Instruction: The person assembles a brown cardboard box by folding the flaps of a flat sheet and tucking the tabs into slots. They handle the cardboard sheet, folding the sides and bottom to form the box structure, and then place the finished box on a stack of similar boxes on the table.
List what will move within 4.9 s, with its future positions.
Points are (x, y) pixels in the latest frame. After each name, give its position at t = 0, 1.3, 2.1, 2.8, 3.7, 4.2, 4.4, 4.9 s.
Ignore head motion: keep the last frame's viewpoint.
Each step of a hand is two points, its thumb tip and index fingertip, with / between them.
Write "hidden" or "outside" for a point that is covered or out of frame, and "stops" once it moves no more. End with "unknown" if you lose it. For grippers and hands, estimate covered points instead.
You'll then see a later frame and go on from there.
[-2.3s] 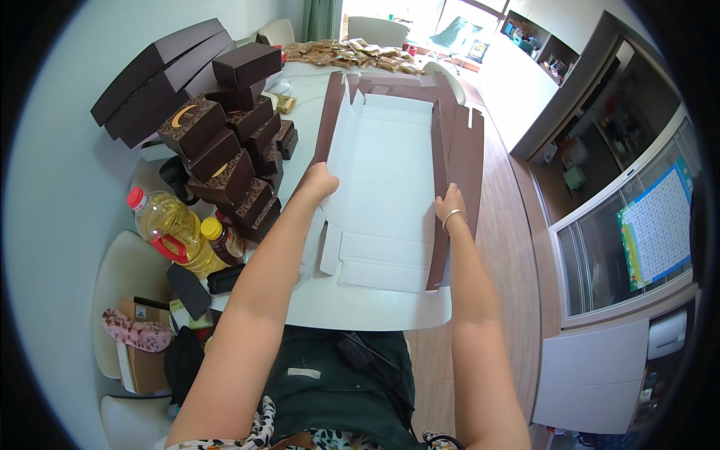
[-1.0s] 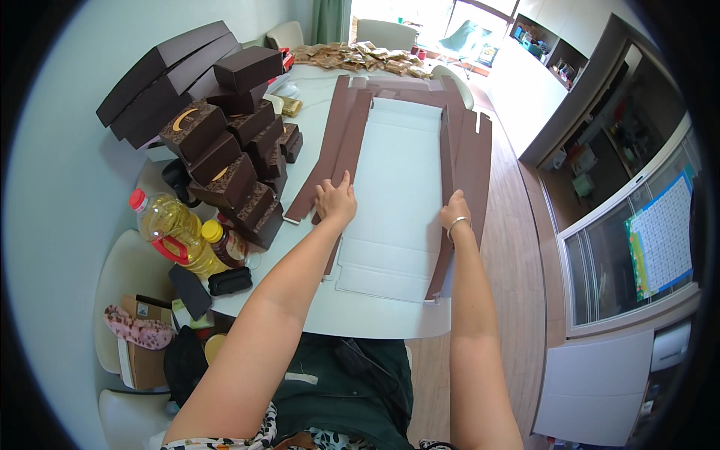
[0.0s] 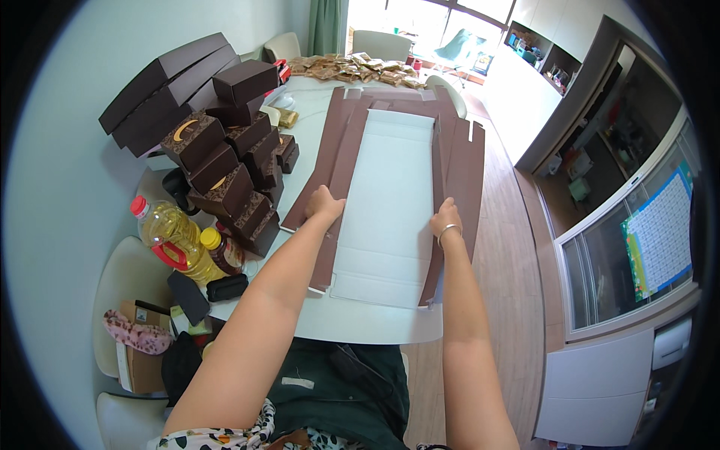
brown cardboard box with white interior: (388, 193) (390, 198) (391, 200) (392, 203) (391, 204) (394, 206) (398, 209) (401, 214)
left hand: (342, 202)/(326, 193) (350, 210)/(346, 175) (342, 227)/(349, 208) (340, 235)/(343, 239) (319, 273)/(333, 252) (319, 276)/(334, 252) (313, 275)/(332, 251) (312, 271)/(339, 250)
right hand: (436, 216)/(445, 207) (435, 228)/(451, 203) (437, 235)/(449, 199) (435, 240)/(431, 239) (456, 290)/(436, 257) (451, 290)/(439, 266) (447, 291)/(440, 266) (440, 298)/(437, 269)

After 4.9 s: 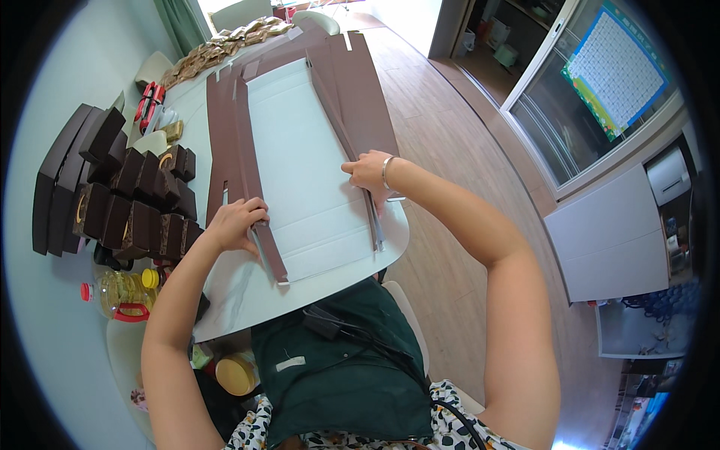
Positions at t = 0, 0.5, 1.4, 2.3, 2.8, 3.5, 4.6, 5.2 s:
brown cardboard box with white interior: (302, 154) (299, 153) (298, 153) (290, 146) stops
left hand: (253, 253)/(264, 220) (259, 264)/(265, 217) (250, 249)/(262, 223) (275, 233)/(261, 224) (280, 223)/(281, 205) (283, 211)/(283, 206) (302, 226)/(287, 216) (306, 217)/(307, 203)
right hand: (386, 214)/(369, 187) (384, 206)/(362, 184) (394, 202)/(365, 187) (349, 213)/(365, 194) (345, 209)/(361, 192) (345, 213)/(361, 193) (336, 203)/(359, 192) (330, 204)/(343, 179)

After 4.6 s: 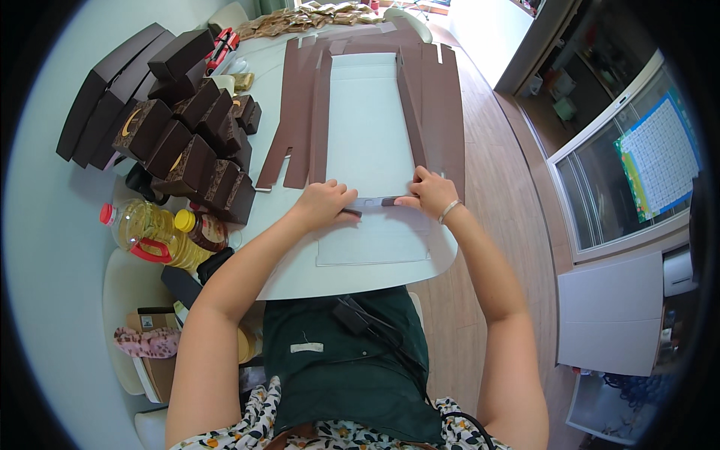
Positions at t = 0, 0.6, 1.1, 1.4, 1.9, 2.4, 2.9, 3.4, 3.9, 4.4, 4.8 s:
left hand: (357, 216)/(345, 201) (363, 209)/(369, 195) (382, 206)/(386, 196) (380, 205)/(384, 199) (381, 203)/(383, 198) (384, 200)/(383, 198) (379, 213)/(381, 215) (358, 185)/(361, 196) (349, 214)/(345, 188) (359, 216)/(347, 184) (356, 217)/(346, 195)
right hand: (395, 204)/(417, 200) (390, 203)/(408, 183) (393, 205)/(407, 189) (388, 223)/(402, 205) (394, 258)/(397, 255) (412, 230)/(415, 230) (404, 227)/(404, 223) (404, 208)/(399, 200) (397, 200)/(398, 191) (390, 219)/(392, 194) (390, 213)/(390, 198)

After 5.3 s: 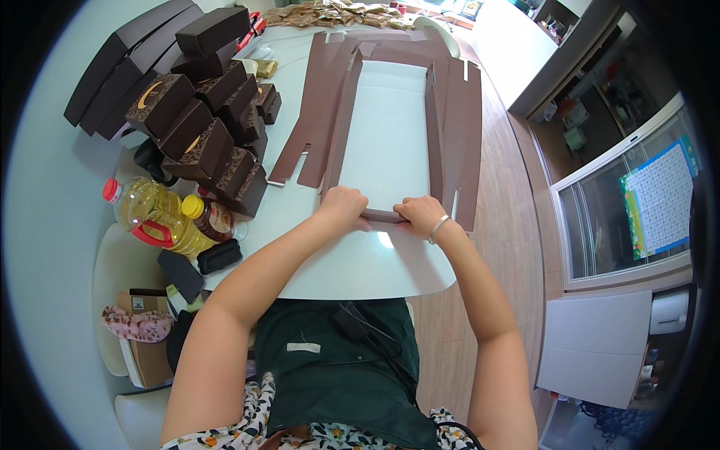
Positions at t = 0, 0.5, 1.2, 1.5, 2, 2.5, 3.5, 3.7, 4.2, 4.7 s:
left hand: (363, 231)/(352, 212) (329, 218)/(334, 202) (328, 187)/(321, 166) (327, 190)/(321, 165) (329, 188)/(323, 166) (329, 190)/(319, 165) (403, 241)/(412, 230) (400, 240)/(411, 230) (390, 231)/(417, 234) (399, 242)/(417, 237)
right hand: (401, 225)/(405, 218) (360, 223)/(358, 207) (344, 216)/(333, 210) (349, 218)/(328, 209) (338, 229)/(321, 211) (342, 227)/(325, 210) (423, 212)/(440, 192) stops

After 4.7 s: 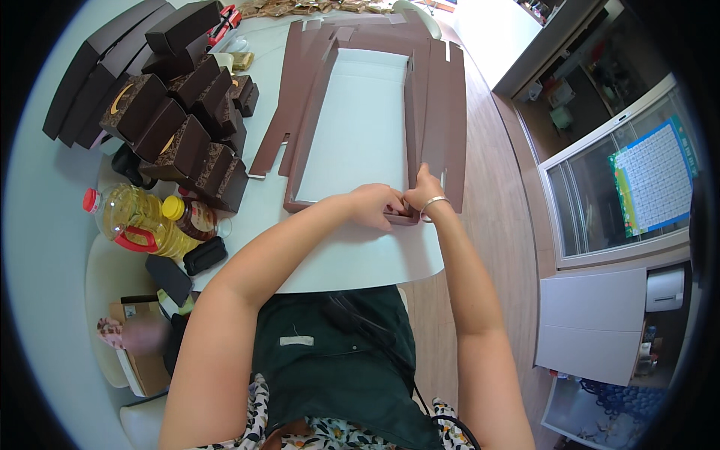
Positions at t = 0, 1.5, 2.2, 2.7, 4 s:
brown cardboard box with white interior: (359, 126) (355, 135) (368, 119) (374, 120) (369, 145)
left hand: (385, 229)/(404, 222) (373, 246)/(384, 239) (373, 241)/(387, 234) (372, 245)/(389, 240) (290, 204)/(288, 208)
right hand: (410, 193)/(423, 172) (392, 197)/(412, 188) (413, 205)/(426, 180) (415, 207)/(429, 185) (316, 220)/(314, 217)

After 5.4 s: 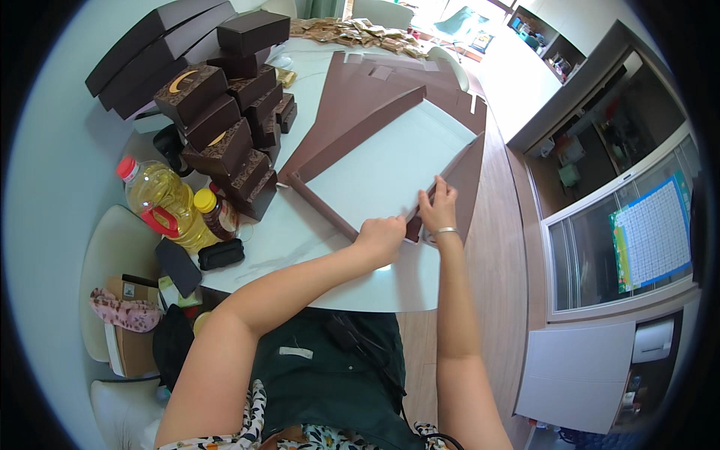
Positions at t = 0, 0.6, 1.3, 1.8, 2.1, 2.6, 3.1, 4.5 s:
brown cardboard box with white interior: (382, 165) (416, 177) (406, 182) (395, 182) (380, 176) (375, 174) (375, 174) (369, 170)
left hand: (388, 246)/(393, 234) (357, 206)/(362, 194) (374, 207)/(382, 204) (343, 190)/(348, 188) (334, 183)/(341, 170) (335, 203)/(336, 191) (309, 243)/(323, 239) (306, 228)/(308, 223)
right hand: (424, 194)/(441, 174) (418, 220)/(425, 215) (425, 248)/(423, 242) (347, 217)/(352, 211) (329, 221)/(334, 206) (395, 218)/(375, 209) (433, 249)/(417, 239) (322, 248)/(328, 219)

